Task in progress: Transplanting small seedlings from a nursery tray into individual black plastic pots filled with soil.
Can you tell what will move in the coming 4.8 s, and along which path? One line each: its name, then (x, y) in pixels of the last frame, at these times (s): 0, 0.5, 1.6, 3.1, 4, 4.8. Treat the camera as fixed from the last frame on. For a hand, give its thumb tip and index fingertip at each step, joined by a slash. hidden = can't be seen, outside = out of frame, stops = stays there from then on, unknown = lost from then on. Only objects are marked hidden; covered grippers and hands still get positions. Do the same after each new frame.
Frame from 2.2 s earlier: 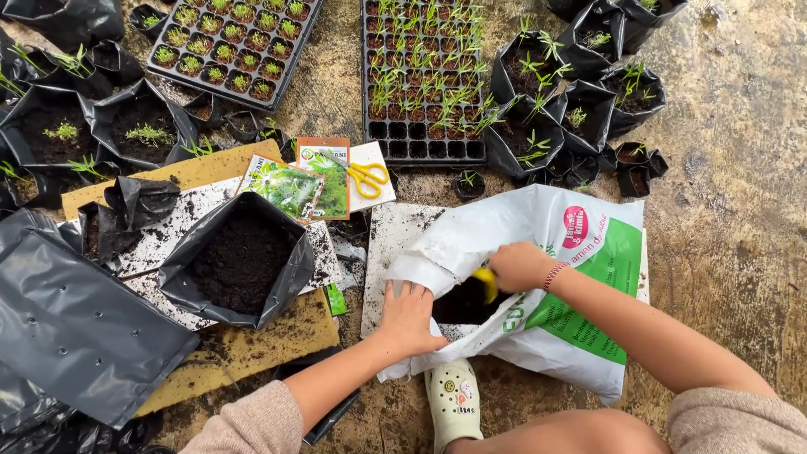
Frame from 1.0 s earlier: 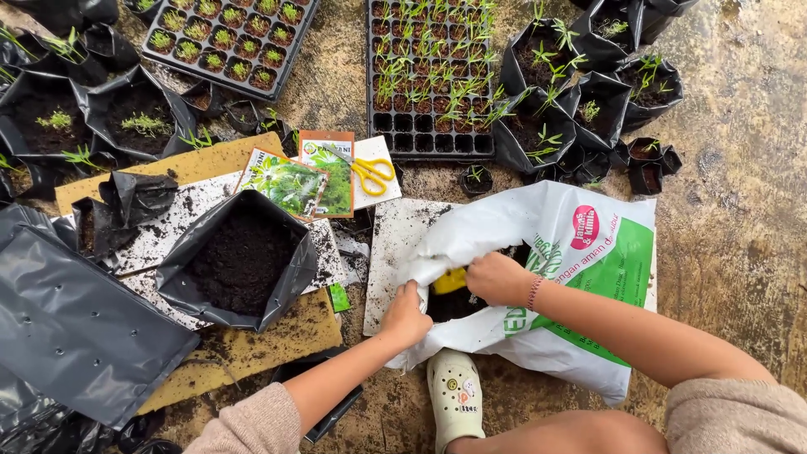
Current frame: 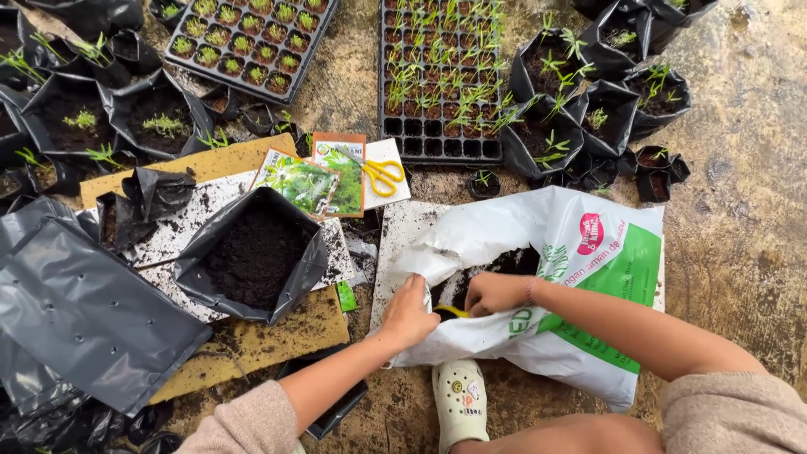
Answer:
yellow plastic scoop: (453, 311) (479, 290) (248, 232) (336, 202) (549, 246) (552, 280)
white and green soil sack: (545, 288) (542, 292) (477, 306) (477, 306) (527, 285) (525, 280)
left hand: (435, 319)/(423, 281) (443, 327)/(421, 281) (263, 312)/(272, 308) (270, 340)/(272, 322) (467, 305)/(468, 242) (447, 295)/(454, 238)
right hand: (468, 313)/(468, 316) (504, 275)/(511, 283) (309, 244)/(290, 234) (383, 214)/(374, 202) (530, 240)/(542, 237) (543, 292)/(545, 296)

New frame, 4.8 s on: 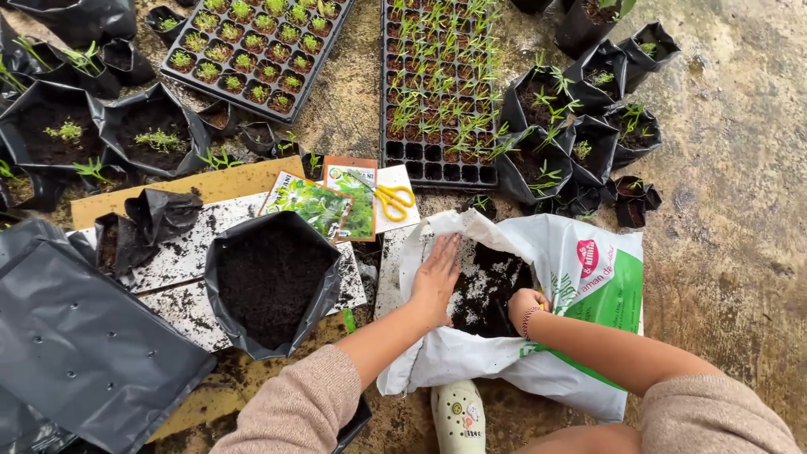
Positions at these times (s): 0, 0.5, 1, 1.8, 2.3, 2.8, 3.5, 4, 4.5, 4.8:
yellow plastic scoop: (542, 304) (486, 241) hidden hidden (486, 314) (463, 282) (246, 273) (267, 283) (384, 224) (505, 306)
white and green soil sack: (527, 309) (525, 307) (527, 311) (531, 314) (530, 314) (510, 312) stops
left hand: (451, 323)/(456, 266) (437, 313)/(451, 262) (435, 307)/(460, 272) (445, 333)/(456, 279) (455, 344)/(453, 282) (404, 340)/(428, 318) (186, 307)/(193, 314) (226, 340)/(212, 382) (165, 318)/(135, 371) (415, 374)/(400, 364)
right hand: (534, 316)/(536, 320) (512, 253)/(514, 256) (536, 297)/(537, 302) (517, 341)/(519, 337) (510, 307)/(504, 308) (503, 274)/(492, 282) (324, 283)/(283, 271) (311, 290)/(314, 280) (434, 241)/(421, 233) (527, 306)/(530, 301)

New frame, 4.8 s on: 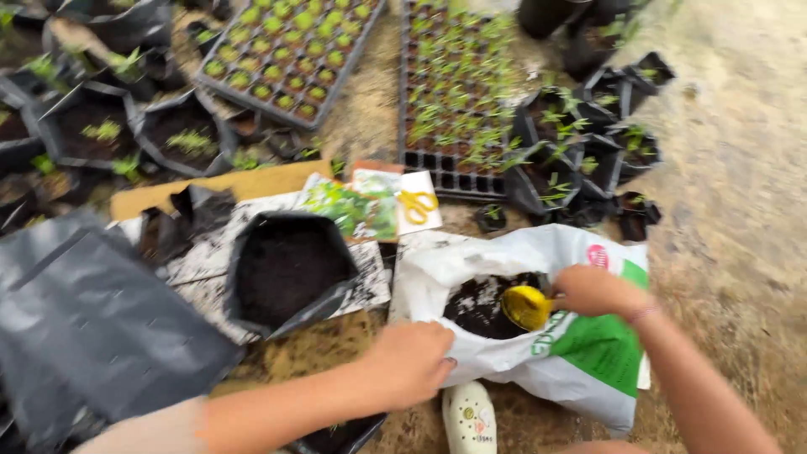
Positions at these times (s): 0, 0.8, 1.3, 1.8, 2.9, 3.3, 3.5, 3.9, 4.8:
yellow plastic scoop: (528, 306) hidden hidden hidden (497, 292) (484, 332) (491, 340) (506, 318) (303, 235)
white and green soil sack: (536, 318) (554, 318) (553, 318) (557, 312) (557, 300) (554, 306) (552, 306) (526, 306) (526, 306)
left hand: (453, 361)/(437, 353) (512, 363)/(501, 355) (496, 366)/(482, 355) (489, 370)/(491, 368) (489, 380)/(482, 376) (482, 384)/(481, 374) (478, 377)/(478, 364) (455, 377)/(487, 336) (238, 227)/(230, 230)
right hand: (550, 306)/(552, 301) (557, 310)/(556, 315) (542, 298)/(545, 305) (562, 309)/(558, 318) (513, 293)/(501, 289) (510, 334)/(503, 336) (512, 338)/(504, 334) (536, 305)/(527, 312) (360, 261)/(338, 245)

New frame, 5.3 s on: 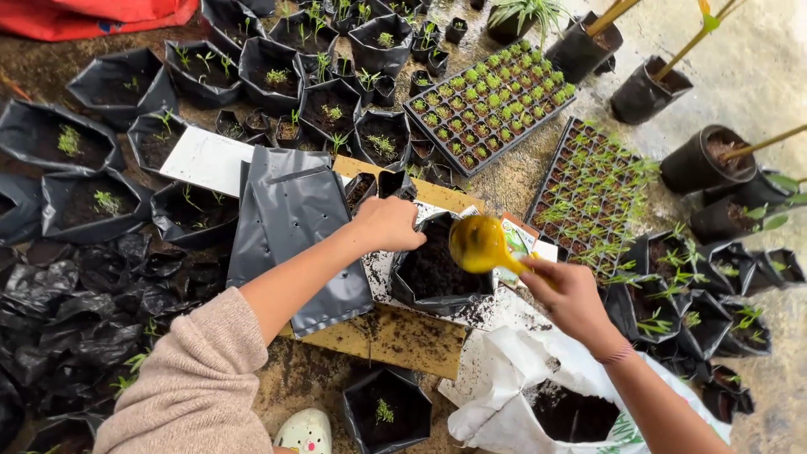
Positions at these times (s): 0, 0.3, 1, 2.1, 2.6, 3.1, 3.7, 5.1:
yellow plastic scoop: (482, 246) (441, 248) (458, 284) (506, 251) (592, 409) hidden hidden (476, 240)
white and green soil sack: (580, 404) (580, 404) (580, 404) (580, 404) (580, 404) (580, 404) (601, 433) (600, 423)
left hand: (419, 237)/(404, 239) (418, 226)/(403, 236) (412, 220)/(398, 230) (446, 232)/(444, 214) (470, 302)/(470, 295) (504, 340)/(505, 339) (500, 420)/(524, 405) (414, 244)/(392, 253)
right hand: (524, 279)/(519, 267) (477, 270)/(474, 267) (498, 299)/(494, 296) (544, 279)/(537, 272) (607, 410)/(618, 415) (601, 427)/(600, 436) (594, 451)/(591, 452) (513, 282)/(501, 264)

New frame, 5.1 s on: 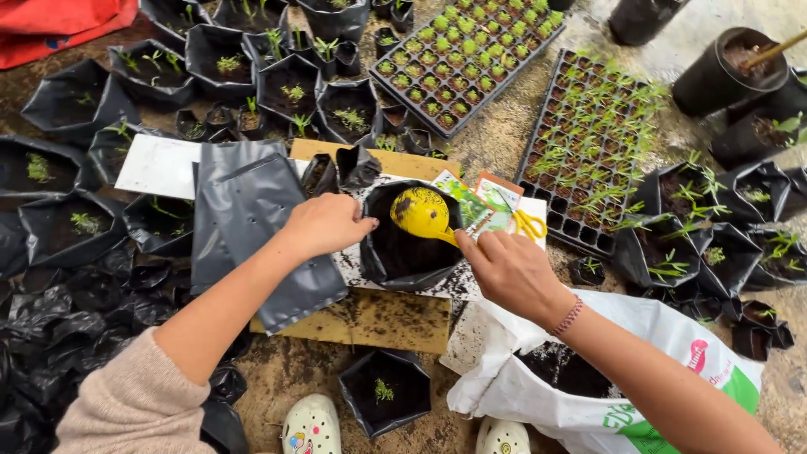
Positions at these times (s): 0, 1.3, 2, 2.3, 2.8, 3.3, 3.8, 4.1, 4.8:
yellow plastic scoop: (424, 216) (435, 233) (599, 368) (599, 357) (609, 353) stops
left hand: (369, 227)/(348, 239) (367, 224)/(347, 242) (445, 255)/(449, 252) (455, 249)/(475, 247) (503, 312)/(530, 318) (498, 327)/(526, 317) (604, 196)/(567, 187) (502, 138)/(468, 146) (518, 203)/(507, 187)
right hand: (476, 254)/(461, 236) (494, 266)/(469, 249) (623, 366)/(628, 362) (583, 310)/(587, 301) (578, 369)/(578, 371) (559, 376)/(562, 382) (571, 372)/(568, 373) (618, 374)/(595, 371) (621, 301)/(613, 297)

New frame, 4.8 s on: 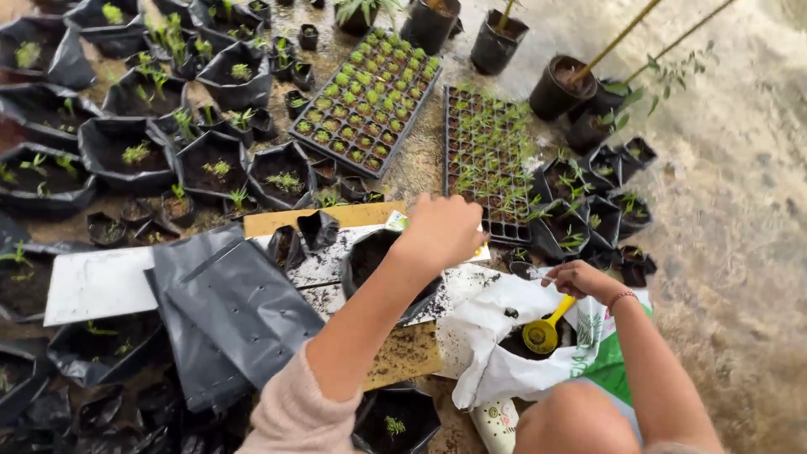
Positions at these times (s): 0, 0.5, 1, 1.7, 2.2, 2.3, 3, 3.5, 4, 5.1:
white and green soil sack: (545, 334) (567, 345) (569, 346) (577, 351) (576, 335) stops
small metal spoon: hidden (562, 351) (559, 339) (564, 243) (545, 210) (547, 209) (551, 211) (533, 213) hidden (508, 211)
left hand: (482, 238)/(467, 226) (547, 328)/(550, 321) (544, 321)/(547, 316) (531, 287)/(527, 272) (517, 259)/(520, 246) (514, 253)/(516, 242) (501, 255)/(502, 244) (503, 247)/(502, 227) stops
right hand: (556, 282)/(548, 280) (584, 366)/(575, 359) (591, 357)/(577, 344) (582, 254)/(577, 252) (554, 232)/(549, 225) (552, 230)/(547, 222) (549, 224)/(549, 221) (535, 217)/(530, 213) (519, 212)/(516, 211) (512, 208)/(509, 207)

